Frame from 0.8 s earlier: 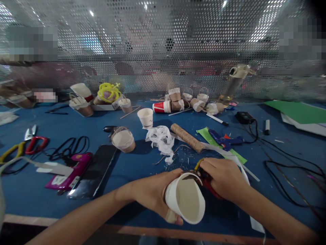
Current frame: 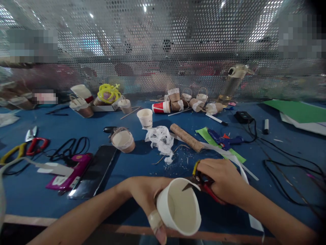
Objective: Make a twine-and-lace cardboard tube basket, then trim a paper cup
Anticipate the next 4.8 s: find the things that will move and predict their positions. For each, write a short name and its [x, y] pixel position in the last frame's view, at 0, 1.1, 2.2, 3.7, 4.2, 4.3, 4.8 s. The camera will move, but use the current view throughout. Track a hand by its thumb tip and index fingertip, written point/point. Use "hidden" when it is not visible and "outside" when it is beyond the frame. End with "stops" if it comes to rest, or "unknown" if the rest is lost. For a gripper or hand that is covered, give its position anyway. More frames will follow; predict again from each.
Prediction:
white printed paper cup: [179, 206] [177, 159] [175, 162] [183, 178] stops
red and yellow scissors: [200, 182] [209, 159] [203, 163] [202, 168] stops
left hand: outside/[185, 227] [186, 179]/[181, 151] [185, 186]/[180, 153] [182, 184]/[180, 161] [182, 184]/[182, 161] [182, 188]/[182, 161] [181, 195]/[184, 162]
right hand: [206, 176]/[202, 178] [195, 166]/[196, 160] [193, 164]/[199, 165] [201, 168]/[200, 167] [205, 165]/[204, 167] [205, 166]/[204, 166] [209, 167]/[204, 166]

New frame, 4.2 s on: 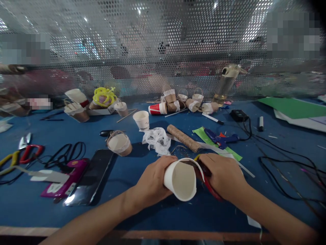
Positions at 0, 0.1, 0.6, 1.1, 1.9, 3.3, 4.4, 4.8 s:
white printed paper cup: [180, 180] [181, 181] [181, 181] [181, 185] [179, 189] [177, 183] [178, 187] [177, 179]
left hand: [179, 185]/[178, 162] [180, 189]/[179, 163] [179, 197]/[180, 163] [178, 204]/[186, 167] [177, 226]/[188, 174] [178, 212]/[188, 178] [176, 235]/[187, 190] [183, 206]/[187, 166]
right hand: [201, 165]/[201, 167] [202, 166]/[201, 166] [205, 167]/[201, 166] [207, 167]/[201, 166] [203, 172]/[201, 172] [206, 171]/[203, 173] [205, 173]/[204, 176] [205, 170]/[203, 172]

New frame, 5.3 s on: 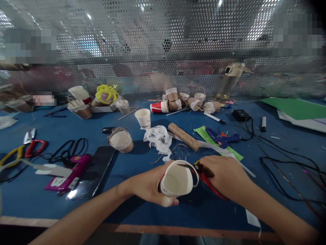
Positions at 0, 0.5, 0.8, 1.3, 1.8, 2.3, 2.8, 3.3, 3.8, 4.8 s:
white printed paper cup: [177, 180] [175, 184] [175, 185] [175, 191] [176, 191] [177, 176] [175, 181] [174, 189] [178, 176] [174, 189]
red and yellow scissors: [201, 171] [201, 173] [200, 175] [200, 177] [200, 178] [202, 172] [202, 174] [201, 176] [204, 173] [201, 177]
left hand: [176, 209]/[189, 171] [173, 226]/[192, 183] [170, 232]/[186, 194] [168, 239]/[185, 202] [166, 242]/[183, 200] [180, 201]/[182, 168] [175, 217]/[186, 179] [166, 237]/[191, 195] [176, 221]/[185, 175] [170, 238]/[186, 203]
right hand: [207, 170]/[204, 172] [208, 173]/[205, 175] [204, 176]/[204, 177] [205, 177]/[202, 179] [202, 176]/[203, 180] [208, 171]/[205, 174] [208, 174]/[203, 177] [204, 176]/[201, 179] [205, 171]/[204, 176] [201, 176]/[202, 180]

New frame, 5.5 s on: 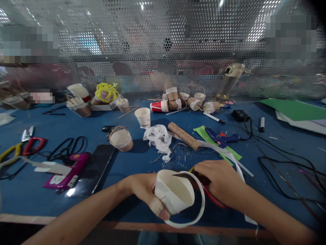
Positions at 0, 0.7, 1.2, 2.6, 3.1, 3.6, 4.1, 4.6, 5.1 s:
white printed paper cup: [174, 191] [177, 196] [177, 191] [182, 190] [183, 201] [176, 179] [191, 156] [183, 174] [175, 177]
red and yellow scissors: [197, 178] [193, 181] [203, 172] [202, 162] [210, 160] [225, 184] [236, 157] [225, 160] [217, 165]
white paper cup rim strip: hidden hidden [220, 186] [204, 186] [196, 171] [187, 184] [175, 201] hidden hidden
left hand: [159, 241]/[178, 211] [163, 243]/[178, 214] [168, 239]/[182, 203] [180, 224]/[189, 188] [179, 233]/[192, 189] [180, 217]/[182, 172] [167, 197]/[141, 190] [145, 236]/[149, 226] [169, 190]/[182, 171]
right hand: [203, 179]/[199, 182] [197, 184]/[193, 181] [195, 165]/[200, 170] [188, 165]/[194, 168] [193, 165]/[198, 169] [198, 194]/[208, 183] [211, 162]/[218, 159] [205, 172]/[209, 167] [194, 179]/[199, 170]

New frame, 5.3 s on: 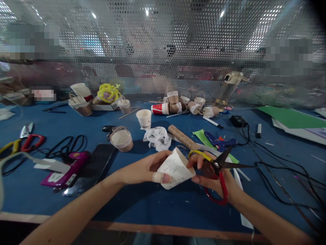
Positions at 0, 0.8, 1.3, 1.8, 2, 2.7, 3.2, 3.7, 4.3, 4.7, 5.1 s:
white printed paper cup: [176, 169] [175, 172] [174, 165] [173, 160] [173, 160] [174, 161] [174, 161] [173, 162] [174, 162] [175, 162] [170, 160]
red and yellow scissors: [215, 167] [215, 163] [213, 159] [196, 166] [195, 166] [195, 169] [194, 167] [194, 167] [193, 167] [198, 168] [198, 164]
left hand: [172, 182]/[181, 160] [174, 175]/[185, 165] [179, 181]/[182, 162] [180, 176]/[176, 153] [180, 175]/[176, 153] [181, 176]/[177, 155] [181, 176]/[175, 153] [181, 176]/[174, 153] [182, 175]/[176, 155] [183, 176]/[176, 155] [165, 147]/[180, 161]
right hand: [193, 180]/[200, 170] [193, 176]/[199, 169] [194, 166]/[197, 165] [196, 168]/[197, 166] [194, 168]/[195, 166] [196, 170]/[195, 170] [195, 169]/[196, 169] [196, 169]/[196, 169] [194, 169]/[195, 169] [196, 165]/[198, 172] [194, 162]/[196, 168]

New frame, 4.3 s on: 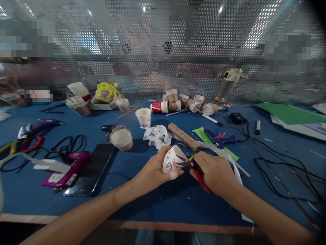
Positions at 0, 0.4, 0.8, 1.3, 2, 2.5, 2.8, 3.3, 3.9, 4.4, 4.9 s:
left hand: [183, 173]/[176, 152] [184, 173]/[176, 153] [166, 145]/[180, 159] [175, 164]/[178, 156] [173, 159]/[178, 157] [180, 166]/[176, 152] [178, 165]/[177, 148] [180, 166]/[175, 148] [178, 162]/[175, 146] [180, 168]/[176, 148] [181, 170]/[175, 150]

